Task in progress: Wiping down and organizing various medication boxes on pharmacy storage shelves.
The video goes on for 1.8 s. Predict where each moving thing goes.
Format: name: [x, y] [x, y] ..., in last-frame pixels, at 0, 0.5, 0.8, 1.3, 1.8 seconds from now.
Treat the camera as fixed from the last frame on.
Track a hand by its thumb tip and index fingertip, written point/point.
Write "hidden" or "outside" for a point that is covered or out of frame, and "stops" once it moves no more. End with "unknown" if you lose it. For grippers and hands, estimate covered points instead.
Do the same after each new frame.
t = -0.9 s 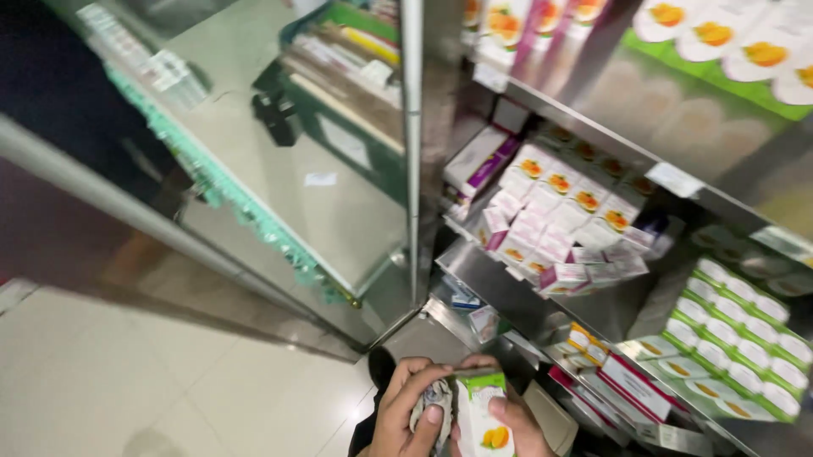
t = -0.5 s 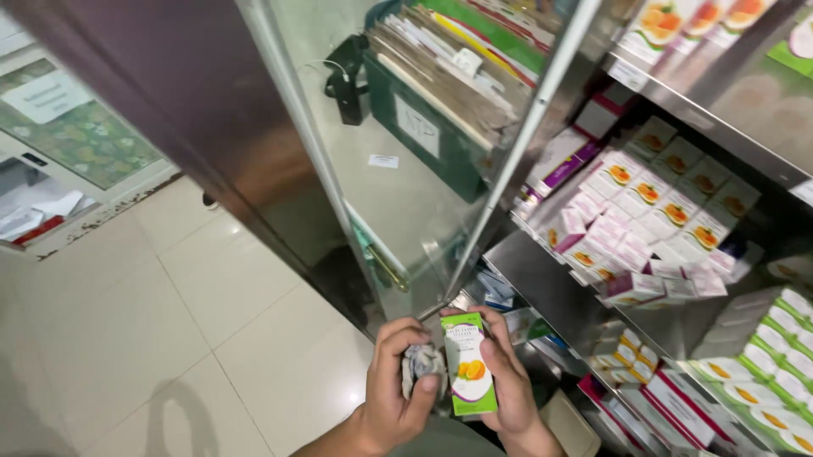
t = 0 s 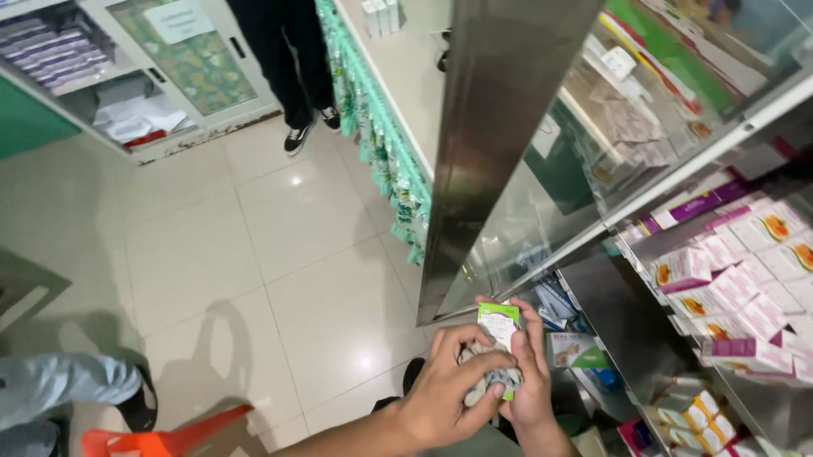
green and white medicine box: [499, 347] [512, 400] [525, 420] [525, 406] [523, 402]
crumpled grey cloth: [490, 376] [516, 412] [504, 429] [513, 441] [543, 447]
left hand: [495, 390]/[511, 364] [526, 419]/[532, 402] [516, 441]/[522, 420] outside/[533, 439] outside/[568, 448]
right hand: [517, 335]/[508, 300] [543, 381]/[500, 342] [562, 395]/[518, 354] [594, 380]/[524, 344] [588, 378]/[521, 344]

